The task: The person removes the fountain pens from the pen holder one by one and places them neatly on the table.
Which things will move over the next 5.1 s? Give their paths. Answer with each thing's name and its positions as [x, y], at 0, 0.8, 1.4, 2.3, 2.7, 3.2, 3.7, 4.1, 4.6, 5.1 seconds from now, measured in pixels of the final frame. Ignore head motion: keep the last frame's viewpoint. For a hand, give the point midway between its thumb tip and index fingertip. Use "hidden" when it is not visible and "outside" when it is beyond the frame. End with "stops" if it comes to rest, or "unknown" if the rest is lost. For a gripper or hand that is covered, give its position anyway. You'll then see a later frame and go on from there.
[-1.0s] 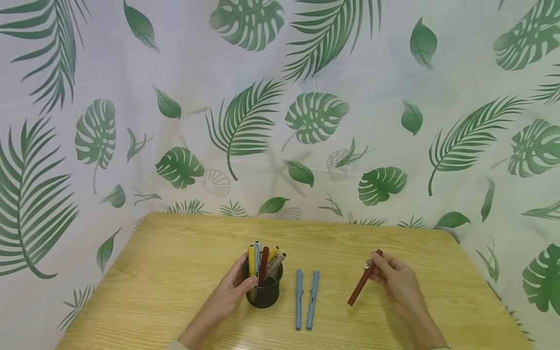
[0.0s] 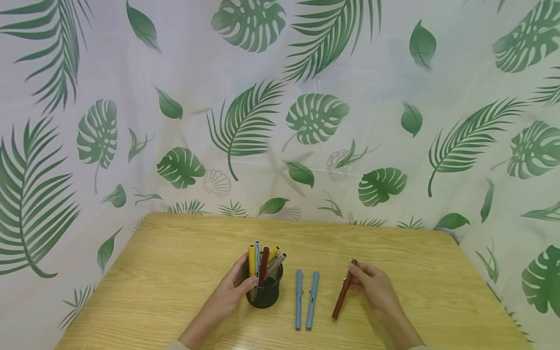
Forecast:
dark red fountain pen: [345, 290] [333, 297] [328, 299] stops
right hand: [351, 258] [340, 264] [334, 266] [334, 269] [335, 269] [326, 261] [304, 255] [292, 253] [283, 256] [290, 250]

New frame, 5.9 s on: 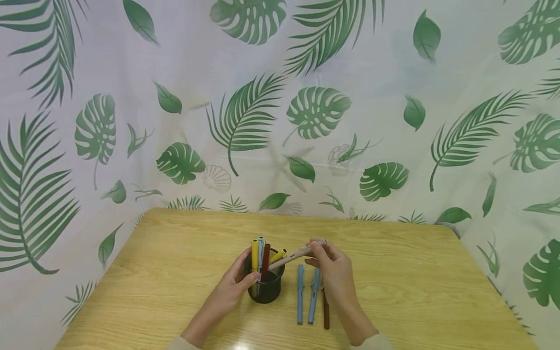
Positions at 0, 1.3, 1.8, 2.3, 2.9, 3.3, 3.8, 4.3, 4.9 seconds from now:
pale gray fountain pen: [296, 256] [373, 257] [383, 268] [375, 279] [360, 289] [350, 293] [342, 296] stops
right hand: [316, 237] [386, 235] [391, 243] [380, 250] [365, 255] [355, 258] [346, 261] stops

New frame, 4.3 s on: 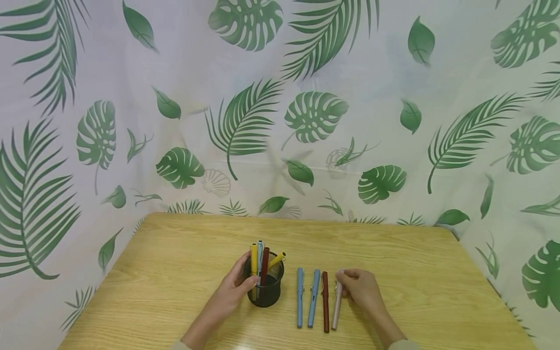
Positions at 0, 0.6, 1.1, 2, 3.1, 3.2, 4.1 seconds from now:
right hand: [342, 265] [342, 266] [343, 266] [342, 261] [295, 250] [292, 250] [283, 251]

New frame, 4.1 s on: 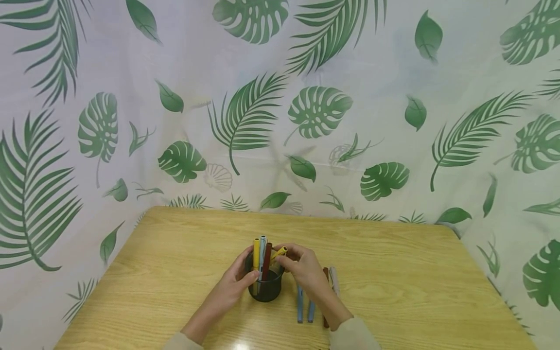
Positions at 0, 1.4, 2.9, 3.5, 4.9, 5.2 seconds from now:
yellow fountain pen: [274, 260] [315, 243] [396, 252] [402, 263] [366, 288] [361, 291]
right hand: [284, 246] [336, 227] [408, 233] [408, 243] [369, 257] [362, 263]

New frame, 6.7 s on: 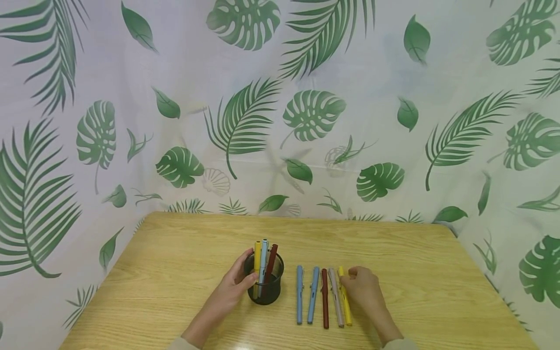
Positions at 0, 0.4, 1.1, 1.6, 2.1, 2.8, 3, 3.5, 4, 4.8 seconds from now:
dark red fountain pen: [270, 265] [270, 265] [270, 265] [270, 265] [269, 266] [273, 266] [276, 264] [287, 254] [300, 250] [355, 247]
right hand: [349, 267] [347, 257] [318, 247] [299, 244] [281, 243] [282, 243] [287, 240] [307, 234] [321, 233] [371, 227]

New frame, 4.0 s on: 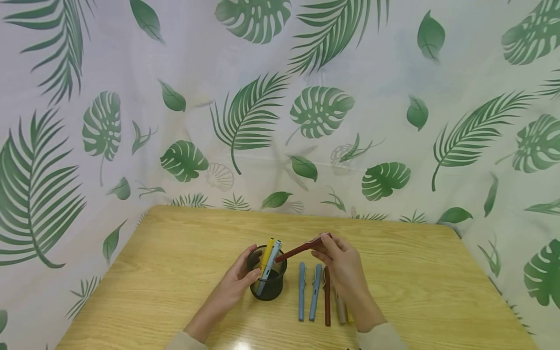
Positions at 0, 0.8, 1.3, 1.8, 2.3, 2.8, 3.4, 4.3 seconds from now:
dark red fountain pen: [304, 248] [360, 247] [392, 253] [406, 262] [400, 268] [386, 275] [377, 284] [366, 291]
right hand: [325, 231] [376, 226] [407, 232] [417, 238] [409, 242] [392, 245] [380, 250] [367, 257]

